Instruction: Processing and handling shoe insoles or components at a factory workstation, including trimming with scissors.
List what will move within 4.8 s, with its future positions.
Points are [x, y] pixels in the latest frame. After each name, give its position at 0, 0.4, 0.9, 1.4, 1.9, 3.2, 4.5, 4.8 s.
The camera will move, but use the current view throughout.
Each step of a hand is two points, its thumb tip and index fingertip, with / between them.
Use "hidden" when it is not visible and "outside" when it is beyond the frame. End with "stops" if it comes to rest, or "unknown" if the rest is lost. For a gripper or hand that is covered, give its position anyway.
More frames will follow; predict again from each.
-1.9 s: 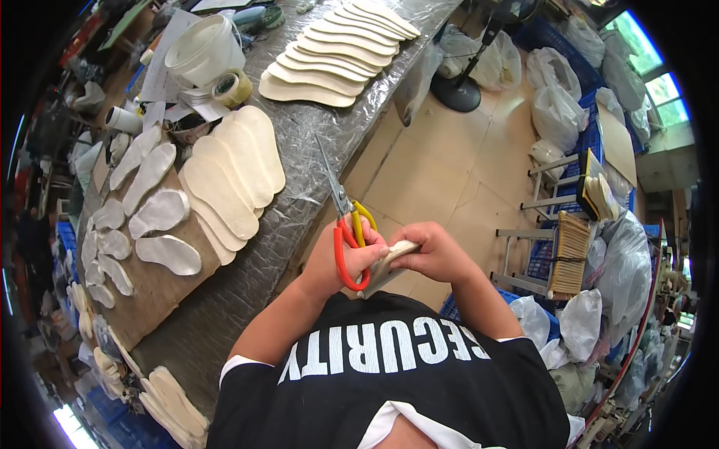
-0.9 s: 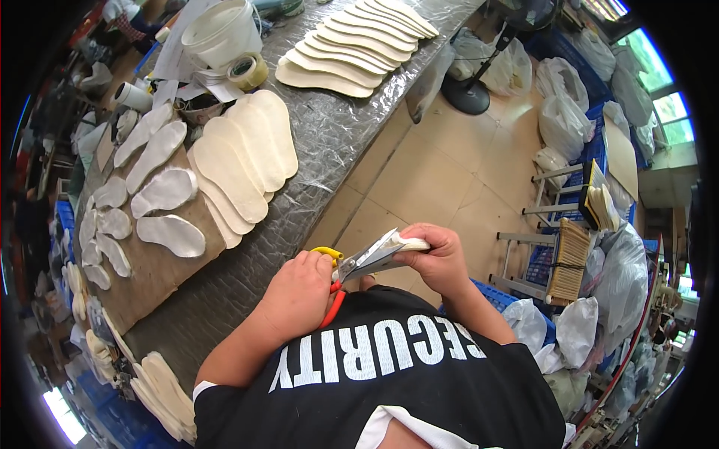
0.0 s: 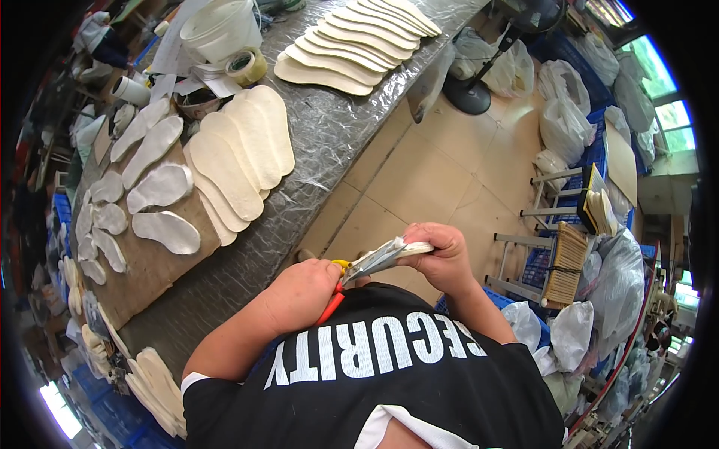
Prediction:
scissors with red and yellow handles: [344, 277] [345, 278] [345, 283] [348, 285] [339, 222] [280, 280] [285, 305] [278, 304]
fleece insole with cream backing: [388, 256] [388, 260] [383, 268] [382, 273] [381, 260] [362, 281] [363, 289] [364, 289]
left hand: [338, 291]/[330, 282] [341, 292]/[333, 278] [339, 297]/[330, 289] [341, 301]/[339, 286] [375, 265]/[364, 251] [332, 285]/[311, 281] [333, 302]/[314, 297] [335, 304]/[319, 302]
right hand: [395, 264]/[398, 250] [394, 269]/[397, 254] [387, 276]/[390, 259] [388, 276]/[388, 262] [388, 269]/[388, 243] [356, 294]/[360, 283] [351, 309]/[357, 292] [355, 301]/[352, 294]

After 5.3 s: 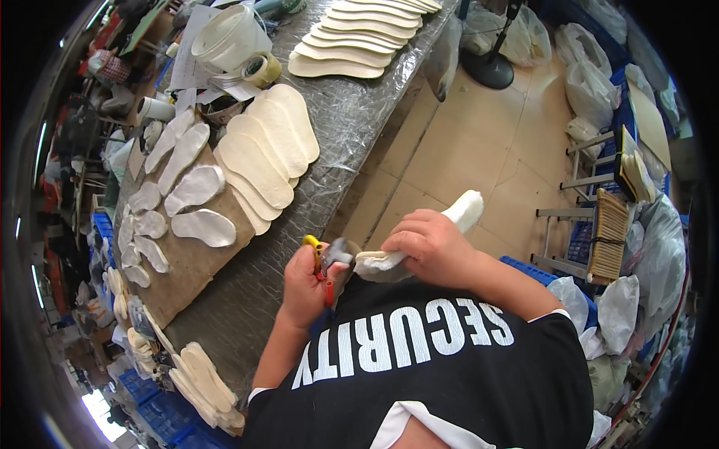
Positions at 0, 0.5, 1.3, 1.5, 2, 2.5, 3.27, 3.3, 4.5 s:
scissors with red and yellow handles: [328, 260] [322, 276] [328, 287] [330, 290] [332, 291] [333, 293] [336, 294] stops
fleece insole with cream backing: [413, 241] [403, 269] [391, 284] [391, 284] [391, 282] [389, 283] [388, 285] stops
left hand: [345, 270]/[326, 258] [314, 280]/[305, 261] [320, 289]/[311, 278] [321, 293]/[313, 282] [323, 295]/[313, 278] [322, 298]/[313, 283] [324, 300]/[318, 284] stops
right hand: [401, 258]/[390, 252] [406, 274]/[393, 261] [397, 286]/[399, 261] [397, 287]/[402, 262] [400, 284]/[404, 261] [399, 286]/[410, 258] [396, 288]/[402, 266] [395, 288]/[402, 266] [394, 294]/[403, 268]

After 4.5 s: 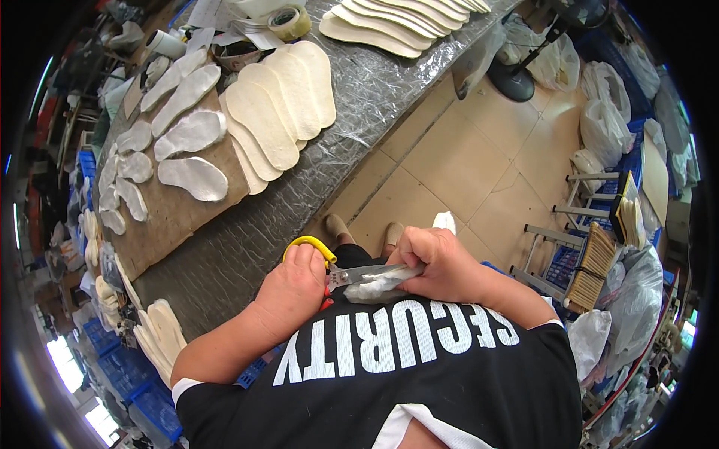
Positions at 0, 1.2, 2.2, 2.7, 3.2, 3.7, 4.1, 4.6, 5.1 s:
scissors with red and yellow handles: [334, 277] [331, 281] [297, 250] [310, 242] [304, 237] [269, 256] [205, 302] [143, 164] [179, 45]
fleece insole with cream backing: [391, 278] [392, 278] [394, 256] [378, 248] [354, 255] [343, 255] [316, 207] [318, 210] [347, 216]
left hand: [319, 279]/[314, 258] [319, 284]/[308, 258] [309, 285]/[299, 255] [348, 257]/[329, 243] [345, 253]/[327, 239] [287, 268]/[286, 273] [214, 313]/[209, 317] [139, 172]/[147, 162] [172, 40]/[182, 39]
right hand: [396, 285]/[414, 261] [403, 282]/[420, 264] [409, 260]/[425, 248] [372, 277]/[371, 235] [371, 255]/[361, 245] [338, 233]/[348, 232] [310, 169]/[311, 184] [331, 165]/[320, 171] [371, 180]/[359, 186]

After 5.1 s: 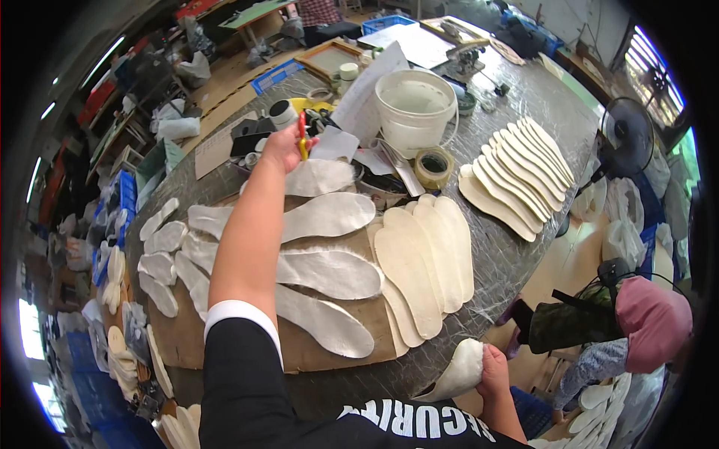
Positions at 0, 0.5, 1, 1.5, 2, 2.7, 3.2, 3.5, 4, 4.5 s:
scissors with red and yellow handles: [303, 132] [320, 152] stops
fleece insole with cream backing: [458, 373] [453, 329] [410, 354] [412, 379] [400, 395] [392, 421] [366, 403] [362, 400] [362, 409] [367, 416]
left hand: [294, 121]/[306, 125] [329, 144]/[313, 129] [405, 358]/[400, 336] [386, 398]/[392, 393] [375, 409]/[382, 410] [376, 412]/[371, 418] [353, 411]/[362, 406] [354, 415]/[354, 410] [344, 412]/[348, 408] [355, 410]/[352, 414]
right hand: [483, 345]/[471, 349] [476, 309]/[468, 315] [418, 361]/[431, 345] [409, 389]/[409, 387] [400, 406]/[402, 405] [404, 446]/[361, 408] [385, 414]/[347, 393] [384, 415]/[347, 394] [382, 418]/[347, 401] [380, 433]/[355, 411]

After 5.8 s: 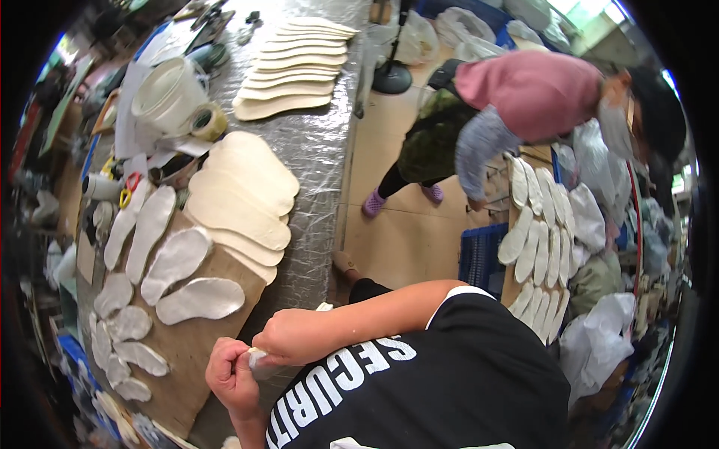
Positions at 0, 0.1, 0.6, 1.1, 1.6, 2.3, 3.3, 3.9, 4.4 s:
fleece insole with cream backing: [261, 355] [269, 350] [300, 328] [331, 306] [341, 317] [341, 349] [283, 377] [280, 385] outside
left hand: [247, 352]/[245, 354] [251, 346]/[251, 347] [288, 336]/[284, 341] [323, 325]/[315, 309] [326, 338]/[318, 331] [347, 355]/[322, 349] [331, 391]/[290, 377] [318, 411]/[319, 384] outside/[317, 429]
right hand: [266, 367]/[275, 350] [271, 357]/[281, 344] [290, 350]/[303, 336] [337, 256]/[330, 281] [346, 285]/[326, 282] [353, 293]/[342, 292] [264, 326]/[241, 323] [276, 338]/[271, 333] [278, 335]/[277, 340]

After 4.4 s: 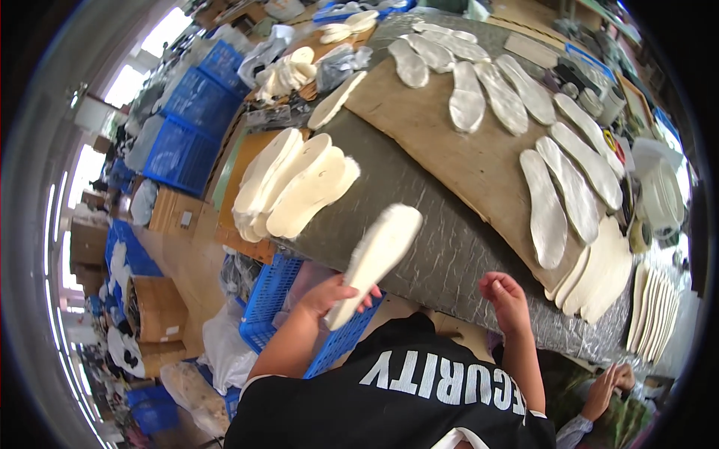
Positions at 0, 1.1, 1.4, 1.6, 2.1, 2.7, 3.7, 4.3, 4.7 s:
fleece insole with cream backing: [374, 260] [286, 172] stops
white fleece insole liner: [545, 208] [545, 208] [538, 209] [506, 229] [497, 285] [480, 287] [510, 298] stops
flat cream insole: [590, 275] [590, 275] [590, 275] [590, 275] [590, 275] [590, 275] [590, 275] [592, 269] [601, 292]
left hand: [355, 293]/[374, 287] [521, 198]/[524, 179] [513, 166]/[510, 167] [497, 176]/[498, 179] [456, 257]/[465, 253] [423, 265]/[427, 265] [394, 242]/[398, 239] [537, 305]/[550, 301] [568, 247]/[573, 269]
right hand: [493, 282]/[485, 277] [551, 265]/[563, 263] [541, 267]/[548, 265] [516, 288]/[523, 279] [508, 329]/[518, 312] [491, 303]/[493, 282] [539, 316]/[538, 318] [569, 302]/[566, 303] [577, 319]/[578, 305]

